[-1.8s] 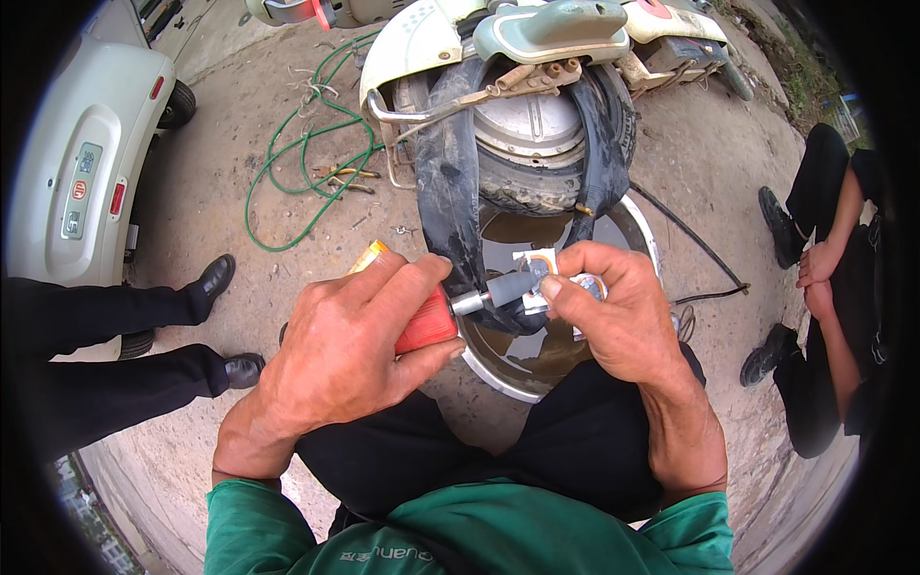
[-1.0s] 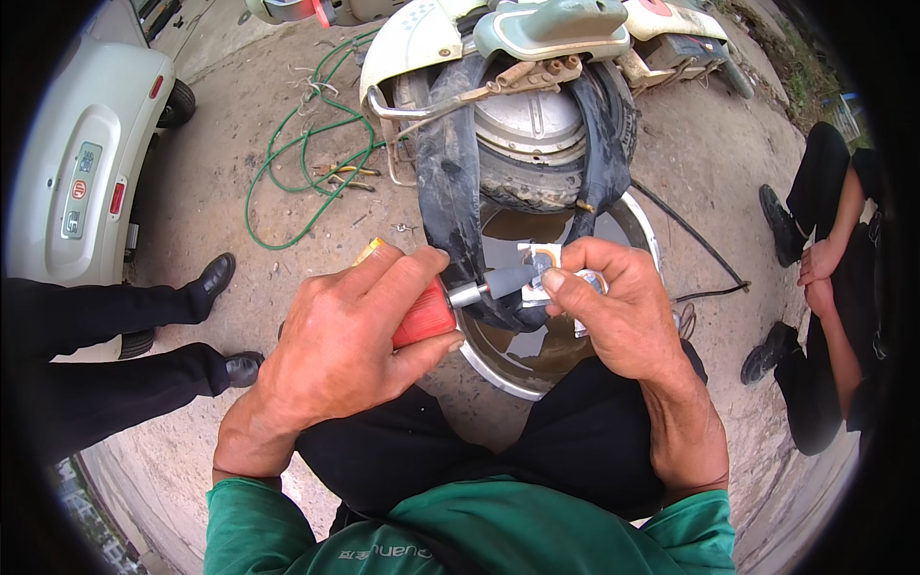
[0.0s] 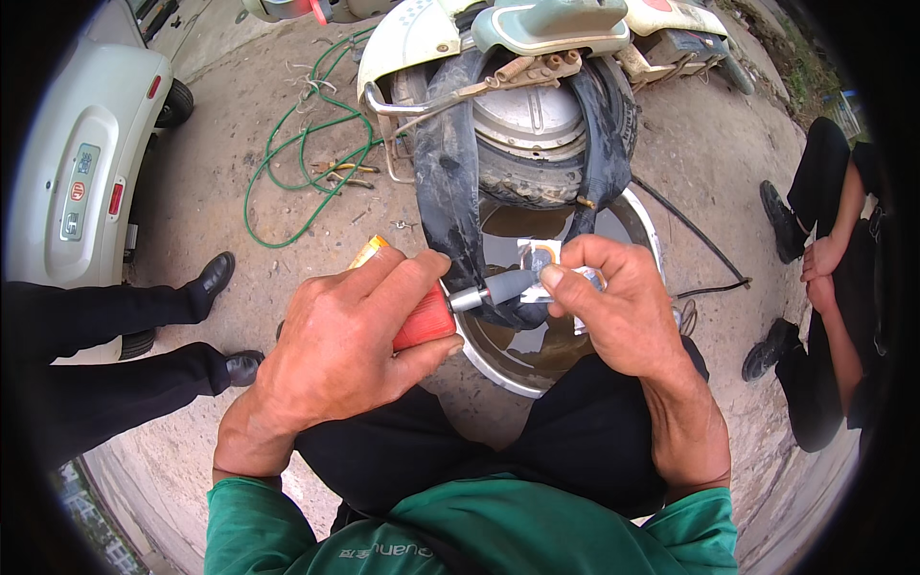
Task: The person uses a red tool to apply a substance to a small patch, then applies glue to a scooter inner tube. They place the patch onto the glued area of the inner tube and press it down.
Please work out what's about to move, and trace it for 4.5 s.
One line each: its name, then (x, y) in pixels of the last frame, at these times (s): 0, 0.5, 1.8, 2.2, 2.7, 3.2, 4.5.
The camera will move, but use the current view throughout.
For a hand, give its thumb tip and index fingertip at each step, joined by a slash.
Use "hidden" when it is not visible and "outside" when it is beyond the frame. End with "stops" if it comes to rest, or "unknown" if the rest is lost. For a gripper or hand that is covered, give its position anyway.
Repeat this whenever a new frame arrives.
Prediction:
red rotary tool with gray grinding tip: (435, 310) (432, 308) (428, 288) (465, 309) (460, 297) (436, 270) (461, 288)
small foil-backed tire patch: (539, 260) hidden (546, 240) (517, 247) (521, 281) (543, 240) (563, 226)

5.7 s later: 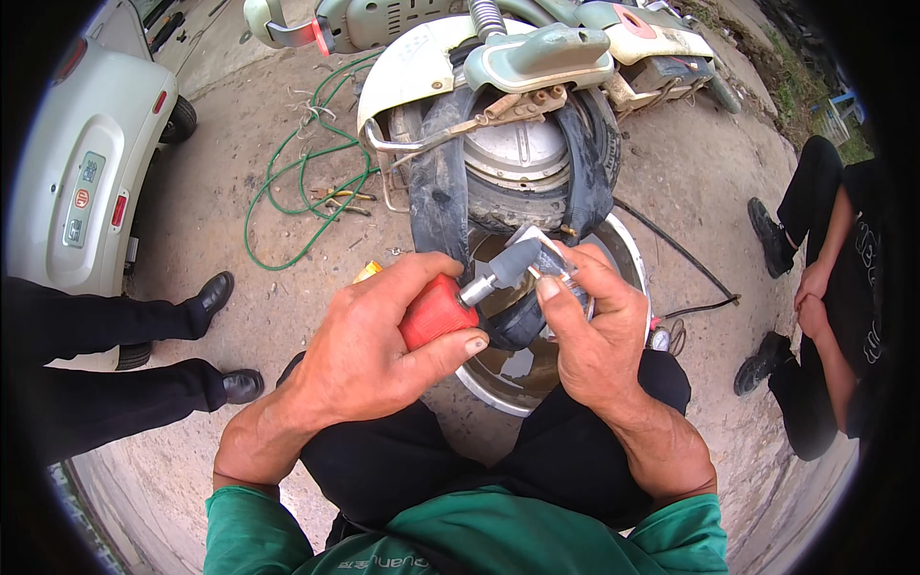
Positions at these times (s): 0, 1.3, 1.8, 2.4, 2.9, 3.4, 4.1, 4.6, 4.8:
red rotary tool with gray grinding tip: (446, 306) (440, 309) (447, 314) (435, 303) (429, 303) (441, 312) (438, 309) (429, 298) (438, 310)
small foil-backed tire patch: (543, 254) (542, 250) (523, 247) (536, 251) (549, 258) (555, 261) stops
right hand: (543, 284)/(536, 245) (541, 276)/(531, 250) (538, 277)/(525, 258) (542, 274)/(525, 270) (543, 270)/(534, 262) (544, 272)/(536, 251) (544, 277)/(533, 262) stops

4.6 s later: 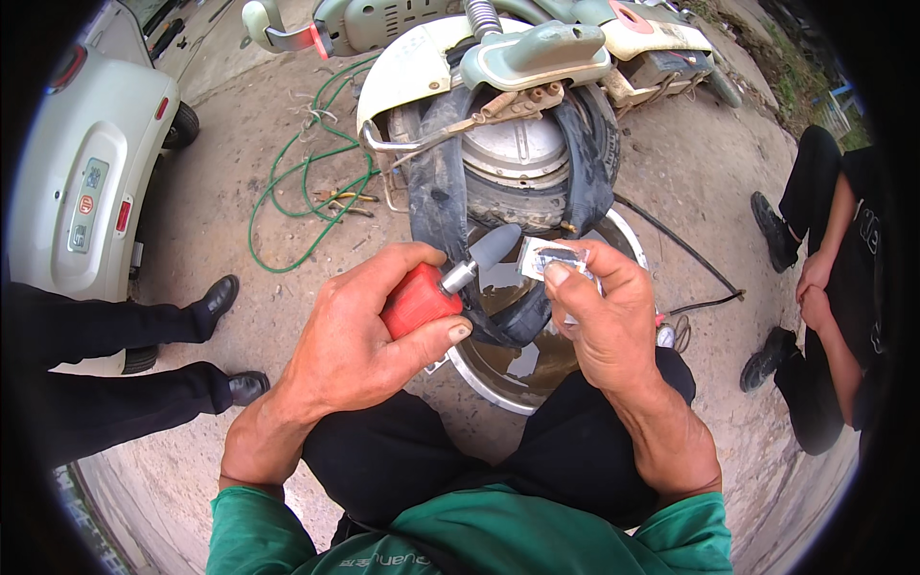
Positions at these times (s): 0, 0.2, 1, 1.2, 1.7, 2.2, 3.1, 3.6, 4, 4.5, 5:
red rotary tool with gray grinding tip: (428, 295) (437, 306) (436, 304) (435, 302) (433, 299) (427, 296) (332, 331) (329, 333) (332, 332) hidden hidden
small foil-backed tire patch: (552, 259) (553, 261) (544, 272) (546, 268) (542, 271) (541, 266) (320, 327) (346, 312) (353, 309) (366, 309) (364, 311)
right hand: (545, 268)/(531, 256) (544, 269)/(530, 255) (536, 278)/(524, 265) (535, 276)/(525, 260) (535, 280)/(523, 266) (538, 280)/(522, 265) (319, 335)/(321, 334) (340, 320)/(341, 316) (348, 320)/(348, 313) (361, 320)/(361, 317) (359, 321)/(360, 318)

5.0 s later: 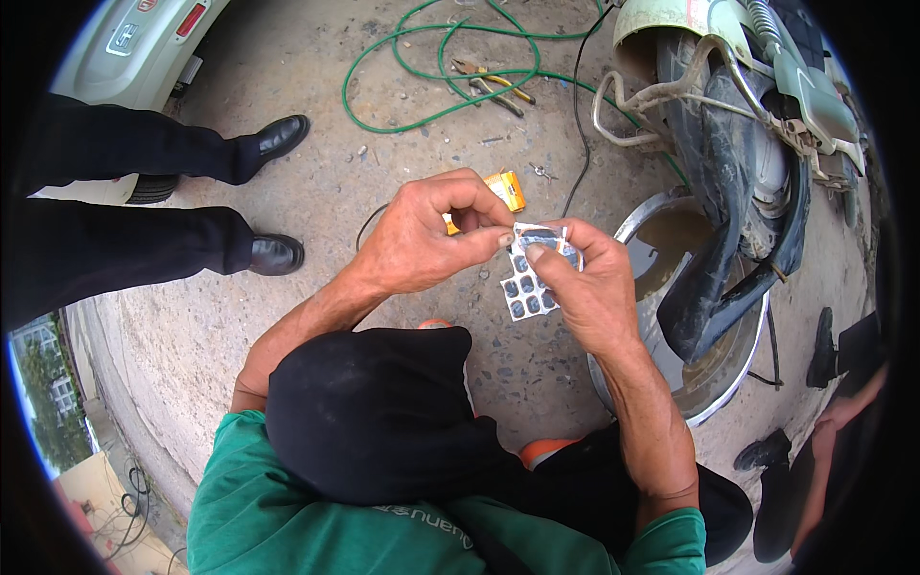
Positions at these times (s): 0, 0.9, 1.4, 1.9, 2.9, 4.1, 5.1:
small foil-backed tire patch: (539, 237) (539, 235) (536, 239) (532, 241) (529, 242) (535, 205) (543, 217)
left hand: (497, 242)/(501, 229) (500, 238)/(506, 224) (494, 246)/(502, 230) (490, 247)/(487, 239) (498, 241)/(502, 238) (505, 216)/(511, 223) (467, 228)/(470, 182)
right hand: (529, 248)/(523, 242) (528, 248)/(517, 237) (525, 254)/(517, 242) (520, 253)/(512, 248) (521, 252)/(516, 253) (522, 240)/(523, 243) (542, 240)/(542, 247)

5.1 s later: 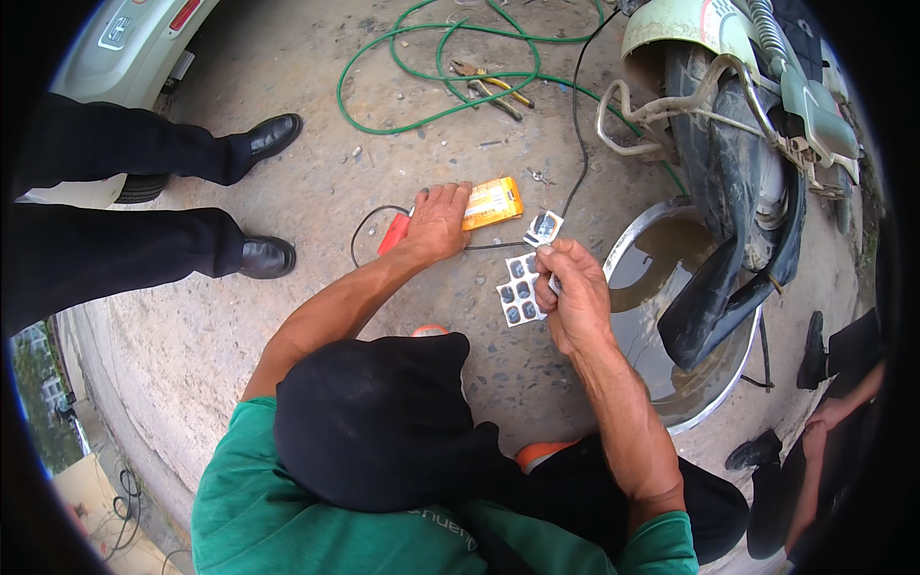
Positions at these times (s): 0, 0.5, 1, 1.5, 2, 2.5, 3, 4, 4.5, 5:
small foil-backed tire patch: (545, 226) (553, 212) (556, 216) (552, 217) (564, 209) (567, 208) (578, 186) (597, 186) (580, 188) (564, 196)
yellow patch kit box: (479, 204) (472, 217) (492, 201) (497, 198) (465, 213) (480, 223) (505, 261) (547, 260) (514, 267) (498, 263)
left hand: (463, 233)/(468, 186) (464, 262)/(469, 203) (457, 225)/(450, 198) (493, 242)/(482, 187) (452, 247)/(472, 200) (448, 254)/(491, 201) (452, 297)/(498, 240) (445, 278)/(455, 243) (446, 250)/(449, 234) (427, 250)/(429, 240)
right hand: (544, 249)/(544, 256) (550, 235)/(549, 243) (551, 236)/(553, 242) (547, 239)/(549, 244) (558, 225)/(557, 230) (567, 223)/(564, 227) (574, 211)/(571, 213) (602, 201)/(594, 207) (582, 208)/(581, 227) (563, 208)/(560, 227)

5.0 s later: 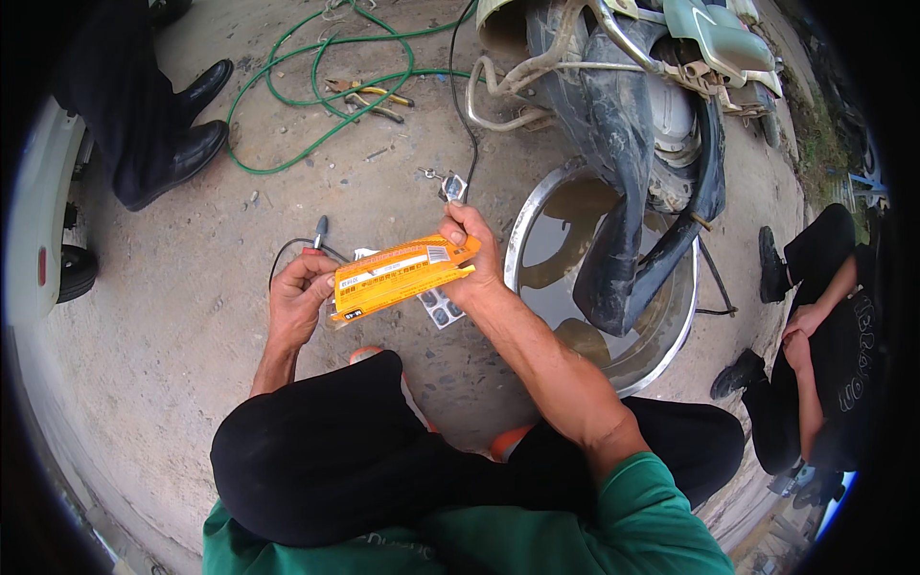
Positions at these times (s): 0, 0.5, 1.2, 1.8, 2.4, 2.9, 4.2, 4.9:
small foil-backed tire patch: (453, 188) (447, 217) (439, 243) (446, 258) stops
yellow patch kit box: (401, 275) (385, 284) (395, 296) (402, 296) (411, 299) (438, 319) stops
blue and white glue tube: hidden hidden (339, 297) (330, 276) (345, 258) (370, 283) (755, 98) (657, 248)
black rubber inner tube: (611, 295) (611, 295) (611, 295) (611, 295) (611, 295) (611, 295) (770, 267) (736, 217)
left hand: (334, 278)/(334, 268) (332, 281)/(335, 271) (336, 300)/(339, 290) (302, 280)/(302, 273) (306, 271)/(307, 261) (358, 283)/(375, 264) (793, 68)/(783, 90) (649, 287)/(674, 245)
right hand: (456, 200)/(457, 220) (445, 230)/(448, 245) (441, 254)/(443, 265) (444, 272)/(446, 274) (441, 307)/(459, 280) (365, 301)/(374, 287) (740, 368)/(742, 240) (695, 300)/(691, 245)

